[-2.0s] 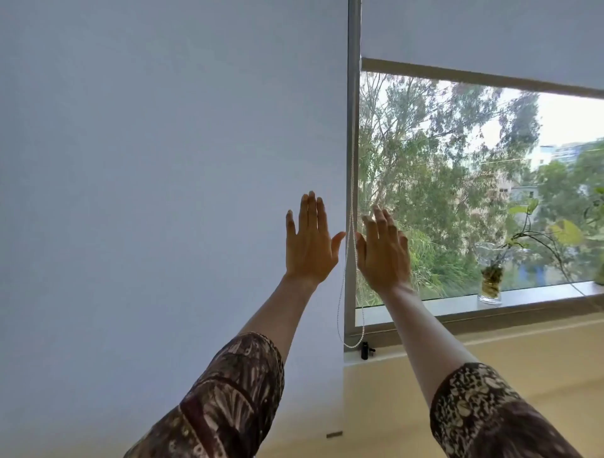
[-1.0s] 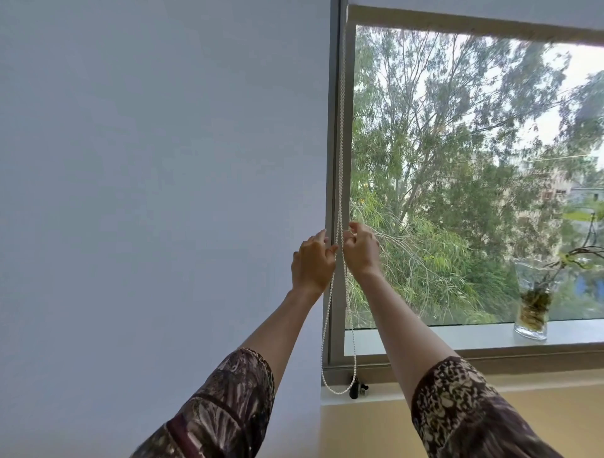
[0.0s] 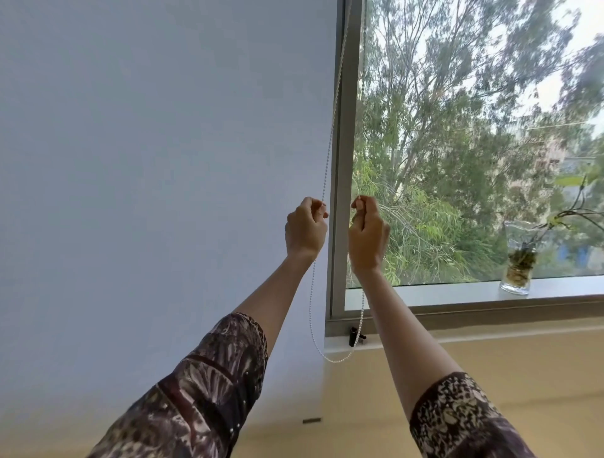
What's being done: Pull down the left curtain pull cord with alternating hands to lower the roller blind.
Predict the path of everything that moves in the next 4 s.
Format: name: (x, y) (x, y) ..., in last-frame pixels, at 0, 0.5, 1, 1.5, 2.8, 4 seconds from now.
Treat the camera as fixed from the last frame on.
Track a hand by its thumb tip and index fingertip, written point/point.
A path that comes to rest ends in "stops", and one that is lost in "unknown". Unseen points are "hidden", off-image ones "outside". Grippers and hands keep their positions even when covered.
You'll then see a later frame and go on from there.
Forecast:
white beaded pull cord: (326, 184) (314, 199) (311, 205) (314, 227) (328, 212) (303, 224)
grey roller blind: (160, 217) (160, 217) (153, 216) (160, 211) (139, 196) (110, 187)
left hand: (322, 206)/(322, 208) (307, 217)/(312, 219) (305, 238)/(315, 240) (302, 309)/(314, 317) (314, 208)/(320, 202) (294, 246)/(309, 252)
right hand: (364, 203)/(354, 206) (345, 201)/(333, 205) (335, 191)/(320, 200) (333, 232)/(311, 220) (349, 234)/(340, 244) (300, 361)/(294, 366)

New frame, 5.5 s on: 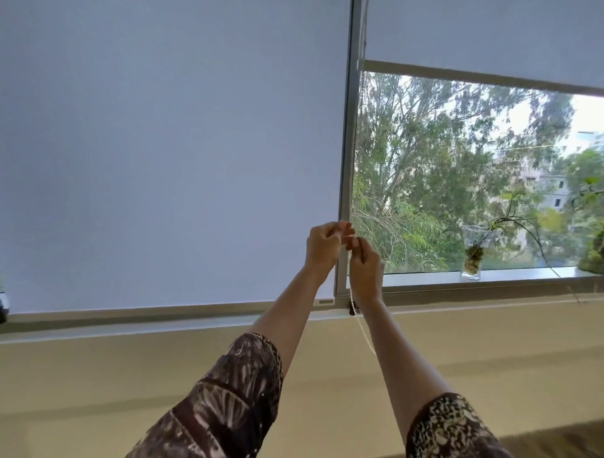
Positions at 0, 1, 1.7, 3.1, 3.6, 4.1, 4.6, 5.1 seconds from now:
white beaded pull cord: (347, 208) (351, 211) (352, 217) (360, 181) (356, 187) (361, 179) (363, 169) (364, 182)
grey roller blind: (170, 156) (174, 135) (165, 121) (165, 77) (161, 62) (163, 53) (158, 28) (174, 36)
left hand: (341, 226)/(351, 227) (345, 235)/(356, 240) (338, 281)/(350, 285) (352, 200)/(367, 203) (349, 263)/(360, 272) (349, 292)/(361, 303) (353, 191)/(367, 201) (352, 212)/(371, 209)
right hand: (357, 247)/(346, 254) (369, 255)/(352, 264) (356, 173)/(348, 191) (343, 290)/(342, 307) (367, 197)/(350, 208) (360, 198)/(350, 206) (353, 247)/(344, 256) (351, 291)/(345, 304)

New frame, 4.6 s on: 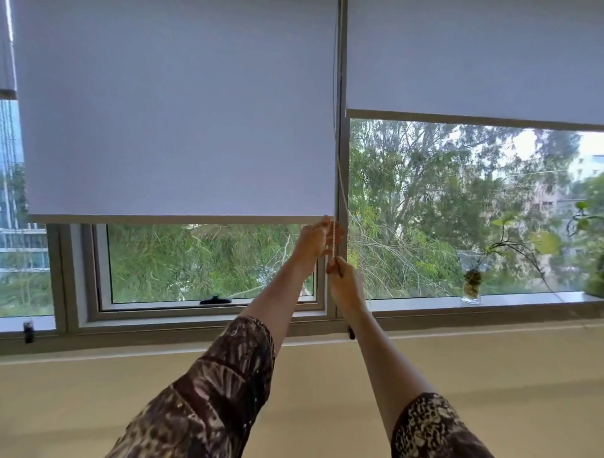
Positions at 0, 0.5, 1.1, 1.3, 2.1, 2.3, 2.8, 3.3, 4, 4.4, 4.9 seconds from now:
white beaded pull cord: (338, 203) (339, 213) (339, 214) (337, 220) (345, 210) (342, 200) (340, 199) (327, 202) (337, 194) (334, 198) (340, 200)
grey roller blind: (179, 110) (190, 115) (173, 97) (174, 94) (191, 82) (195, 75) (205, 76) (172, 58) (169, 39) (176, 41) (195, 45)
left hand: (329, 221)/(343, 229) (330, 238)/(344, 236) (336, 306)/(348, 312) (342, 327)/(352, 337) (333, 240)/(346, 250) (341, 219)/(351, 224) (339, 228)/(350, 226) (321, 259)/(332, 256) (322, 260)/(333, 271) (335, 217)/(345, 222) (340, 226)/(347, 221)
right hand: (333, 268)/(325, 276) (332, 307)/(327, 318) (341, 223)/(328, 231) (345, 202)/(336, 204) (346, 257)/(333, 260) (344, 275)/(333, 283) (341, 309)/(330, 317) (337, 226)/(321, 239) (338, 230)/(326, 230) (332, 269)/(321, 272) (340, 284)/(329, 290)

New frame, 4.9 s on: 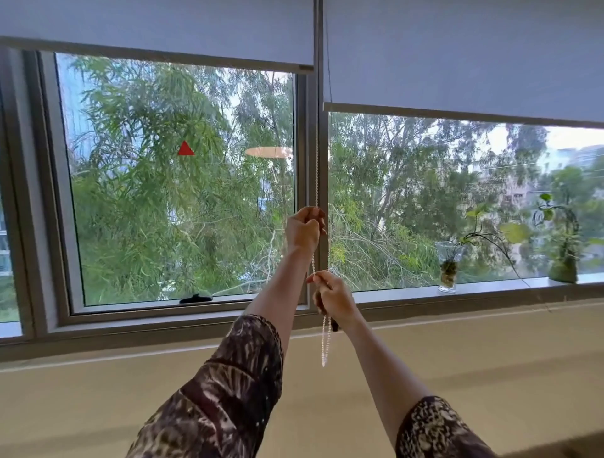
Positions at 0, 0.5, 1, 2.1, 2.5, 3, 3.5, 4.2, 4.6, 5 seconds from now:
white beaded pull cord: (316, 194) (324, 179) (319, 182) (306, 198) (315, 185) (318, 184) (314, 167) (316, 176) (324, 210) (325, 229)
grey roller blind: (158, 30) outside outside outside outside outside outside outside hidden hidden
left hand: (316, 220)/(324, 215) (322, 263)/(334, 261) (316, 280)/(324, 287) (311, 251)/(324, 243) (325, 285)/(341, 283) (311, 227)/(323, 235) (316, 193)/(324, 185) (322, 257)/(334, 250) (319, 307)/(334, 302) (317, 278)/(326, 280)
right hand: (318, 277)/(307, 283) (328, 189)/(318, 190) (321, 218)/(310, 219) (330, 263)/(321, 268) (332, 202)/(321, 206) (316, 245)/(307, 247) (316, 272)/(310, 284) (327, 190)/(317, 192) (326, 248)/(316, 251) (326, 284)/(318, 287)

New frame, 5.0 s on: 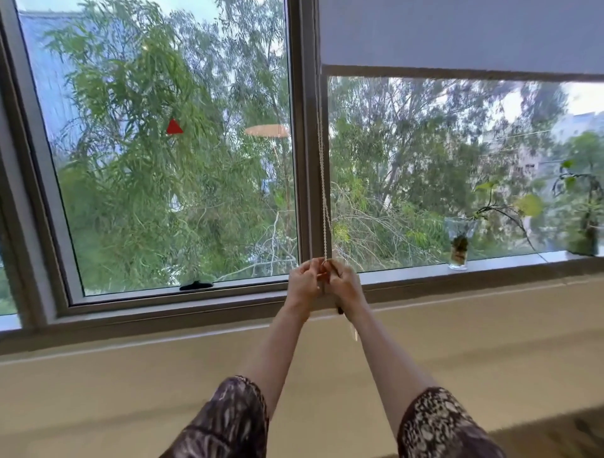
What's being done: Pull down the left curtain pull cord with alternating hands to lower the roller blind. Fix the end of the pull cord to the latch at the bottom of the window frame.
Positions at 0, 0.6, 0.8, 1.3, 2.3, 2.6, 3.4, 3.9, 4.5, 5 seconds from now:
white beaded pull cord: (325, 208) (317, 211) (313, 211) (312, 211) (314, 233) (321, 234) (325, 240) (324, 246) (323, 249) (327, 250)
small black latch cap with pulley: (347, 307) (347, 307) (347, 307) (347, 307) (347, 307) (347, 307) (347, 307) (346, 307) (346, 295) (330, 291)
left hand: (318, 263)/(327, 265) (320, 249)/(326, 246) (313, 259)/(320, 255) (308, 281)/(317, 280) (308, 294)/(312, 295) (320, 297)/(322, 294) (327, 293)/(326, 292) (328, 295)/(327, 293) stops
right hand: (328, 270)/(319, 273) (321, 311)/(316, 319) (324, 304)/(316, 309) (308, 225)/(303, 229) (310, 251)/(305, 256) (318, 268)/(315, 274) (347, 291)/(344, 289) (353, 310)/(346, 307) (344, 299)/(344, 294) (331, 294)/(330, 289)

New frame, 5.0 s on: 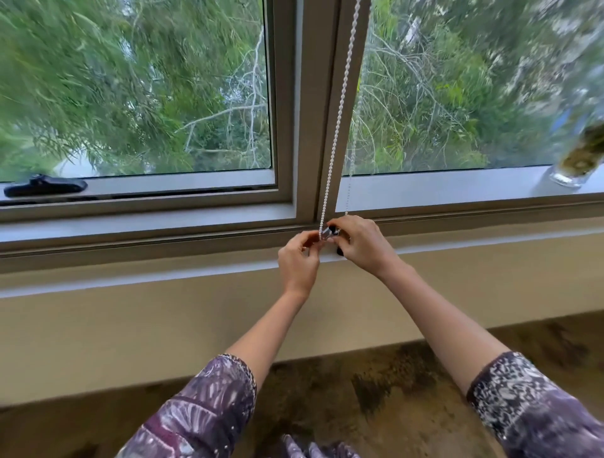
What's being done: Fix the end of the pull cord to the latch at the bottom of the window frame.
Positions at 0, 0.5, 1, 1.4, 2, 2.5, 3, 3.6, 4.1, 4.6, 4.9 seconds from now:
white beaded pull cord: (337, 132) (334, 138) (336, 140) (340, 139) (354, 140) (375, 132) (389, 135) (380, 134) (373, 135) (366, 139) (355, 145)
small black latch cap with pulley: (330, 231) (329, 241) (323, 245) (330, 247) (338, 242) (356, 236) (366, 230) (355, 229) (349, 230) (340, 242) (332, 248)
black cylindrical latch body: (340, 251) (340, 251) (340, 251) (340, 251) (340, 251) (340, 251) (342, 243) (336, 246) (334, 245) (325, 254) (317, 259)
left hand: (322, 242)/(321, 235) (315, 249)/(318, 240) (326, 255)/(325, 243) (337, 257)/(333, 246) (340, 253)/(339, 242) (338, 254)/(325, 238) (347, 247)/(337, 239) (350, 248)/(333, 244) (339, 251)/(336, 241) (330, 260)/(327, 247) (321, 264)/(319, 250)
right hand: (332, 237)/(330, 224) (330, 247)/(329, 245) (324, 253)/(332, 248) (339, 247)/(339, 237) (335, 250)/(336, 239) (351, 242)/(354, 233) (361, 237)/(363, 228) (351, 236)/(355, 228) (346, 237)/(349, 231) (338, 250)/(340, 240) (329, 258)/(331, 248)

